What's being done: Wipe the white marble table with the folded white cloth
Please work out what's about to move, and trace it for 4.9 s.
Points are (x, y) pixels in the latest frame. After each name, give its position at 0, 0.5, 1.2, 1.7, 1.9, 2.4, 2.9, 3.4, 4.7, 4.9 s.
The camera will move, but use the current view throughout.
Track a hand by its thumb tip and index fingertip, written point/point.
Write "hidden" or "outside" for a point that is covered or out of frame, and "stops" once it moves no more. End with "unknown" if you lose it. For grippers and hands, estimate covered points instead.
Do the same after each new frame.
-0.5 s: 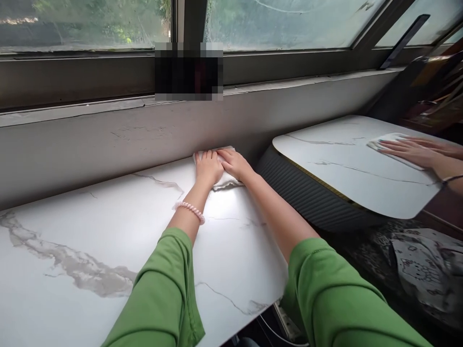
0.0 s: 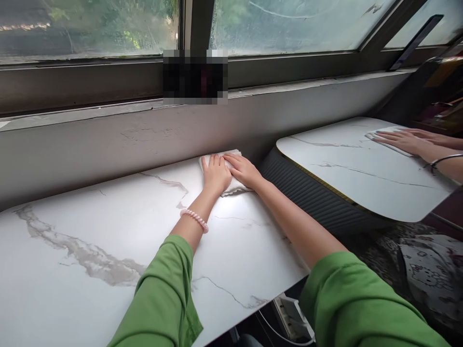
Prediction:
folded white cloth: (226, 173) (264, 226) (213, 214) (185, 179) (185, 178) (195, 202) (211, 269) (188, 264) (153, 268) (152, 341)
left hand: (226, 165)/(223, 158) (269, 218)/(260, 199) (212, 202)/(208, 188) (184, 168)/(184, 163) (183, 168)/(183, 163) (193, 191)/(189, 179) (215, 257)/(208, 229) (191, 252)/(186, 226) (150, 253)/(152, 229) (152, 317)/(155, 276)
right hand: (228, 168)/(221, 158) (270, 221)/(257, 199) (217, 203)/(205, 188) (188, 169)/(182, 162) (188, 169)/(181, 162) (197, 193)/(190, 180) (218, 262)/(207, 233) (195, 254)/(182, 228) (156, 258)/(148, 229) (159, 325)/(142, 285)

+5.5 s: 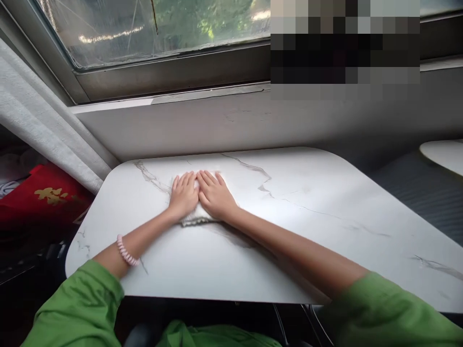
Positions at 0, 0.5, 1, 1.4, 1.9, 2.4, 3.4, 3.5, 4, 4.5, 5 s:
folded white cloth: (198, 200) (186, 169) (189, 194) (195, 260) (172, 223) (154, 176) (128, 263) (122, 269) (121, 210) (129, 181) (115, 217)
left hand: (196, 185)/(197, 175) (183, 158)/(185, 155) (186, 184)/(188, 174) (188, 248)/(190, 225) (167, 210)/(171, 195) (148, 167)/(152, 162) (122, 252)/(131, 228) (119, 259)/(127, 233) (118, 200)/(123, 187) (125, 174)/(127, 165) (116, 204)/(121, 192)
right hand: (200, 190)/(197, 175) (186, 162)/(185, 153) (190, 189)/(189, 174) (191, 255)/(186, 227) (171, 216)/(169, 196) (150, 170)/(150, 160) (122, 269)/(123, 234) (118, 278)/(118, 241) (114, 209)/(117, 192) (120, 179)/(123, 167) (110, 215)/(115, 196)

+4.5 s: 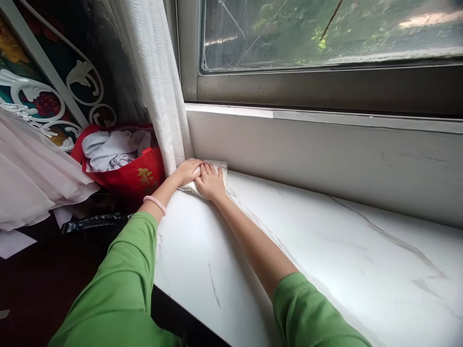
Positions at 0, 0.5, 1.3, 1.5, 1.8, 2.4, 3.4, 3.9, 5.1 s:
folded white cloth: (203, 179) (187, 213) (181, 242) (199, 204) (220, 182) (226, 204) (279, 294) (284, 197) (379, 317)
left hand: (202, 171)/(205, 163) (192, 201)/(198, 189) (179, 228)/(188, 209) (199, 193)/(207, 182) (220, 174)/(225, 166) (226, 195)/(232, 183) (281, 281)/(286, 249) (288, 190)/(292, 179) (397, 312)/(384, 268)
right hand: (199, 176)/(202, 164) (187, 210)/(193, 192) (179, 232)/(177, 210) (199, 194)/(198, 181) (222, 173)/(222, 164) (230, 194)/(233, 181) (288, 279)/(274, 240) (295, 186)/(291, 175) (401, 303)/(374, 260)

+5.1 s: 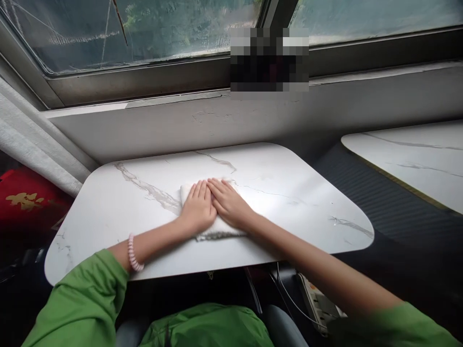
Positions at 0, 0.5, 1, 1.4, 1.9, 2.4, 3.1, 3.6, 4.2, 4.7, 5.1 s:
folded white cloth: (211, 210) (206, 165) (223, 190) (257, 233) (241, 191) (228, 162) (277, 213) (285, 215) (251, 157) (271, 172) (328, 212)
left hand: (213, 203)/(209, 185) (206, 159)/(206, 150) (223, 183)/(219, 169) (267, 230)/(255, 204) (244, 184)/(240, 170) (229, 155)/(227, 148) (285, 206)/(275, 186) (294, 208)/(284, 188) (255, 151)/(252, 144) (277, 162)/(271, 152) (345, 206)/(329, 185)
right hand: (213, 198)/(204, 183) (209, 156)/(203, 149) (224, 179)/(218, 168) (262, 222)/(250, 200) (245, 181)/(236, 170) (231, 153)/(224, 147) (282, 202)/(272, 185) (291, 202)/(278, 185) (257, 150)/(248, 143) (277, 162)/(267, 151) (340, 203)/(325, 184)

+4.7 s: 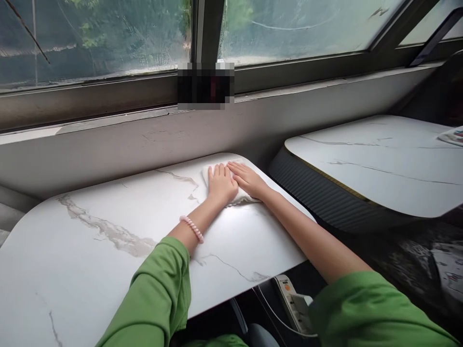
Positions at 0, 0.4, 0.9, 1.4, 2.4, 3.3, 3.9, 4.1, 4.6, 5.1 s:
folded white cloth: (230, 186) (281, 223) (267, 200) (231, 166) (271, 220) (212, 182) (203, 177) (212, 194) (238, 250) (216, 234)
left hand: (232, 177)/(227, 166) (293, 217)/(278, 196) (272, 193)/(262, 177) (233, 160)/(231, 153) (282, 217)/(270, 197) (213, 176)/(211, 166) (204, 172)/(201, 163) (212, 186)/(207, 174) (245, 245)/(231, 218) (218, 227)/(209, 206)
right hand: (233, 176)/(224, 166) (289, 213)/(274, 195) (270, 190)/(257, 177) (235, 159)/(229, 152) (280, 214)/(269, 197) (217, 174)/(211, 165) (207, 171)/(201, 163) (215, 185)/(206, 174) (244, 239)/(229, 217) (220, 221)/(206, 206)

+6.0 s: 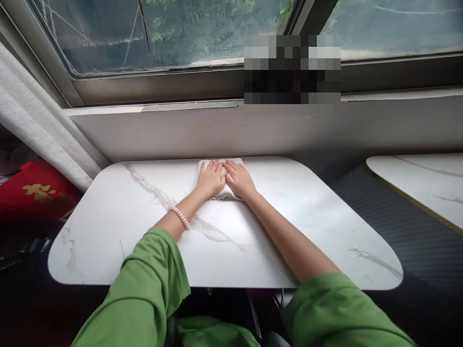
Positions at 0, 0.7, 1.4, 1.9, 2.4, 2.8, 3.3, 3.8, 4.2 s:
folded white cloth: (222, 179) (236, 262) (191, 175) (191, 177) (190, 247) (185, 257) (171, 220) (156, 175) (155, 180)
left hand: (222, 175)/(221, 164) (242, 258)/(234, 227) (189, 168)/(191, 160) (189, 173)/(190, 163) (190, 243)/(189, 219) (186, 254)/(185, 226) (170, 209)/(172, 193) (153, 165)/(157, 158) (153, 174)/(156, 165)
right hand: (227, 174)/(222, 164) (241, 252)/(235, 225) (193, 167)/(191, 160) (193, 172)/(191, 163) (193, 242)/(187, 217) (192, 246)/(180, 221) (173, 211)/(170, 194) (155, 166)/(156, 159) (156, 174)/(157, 164)

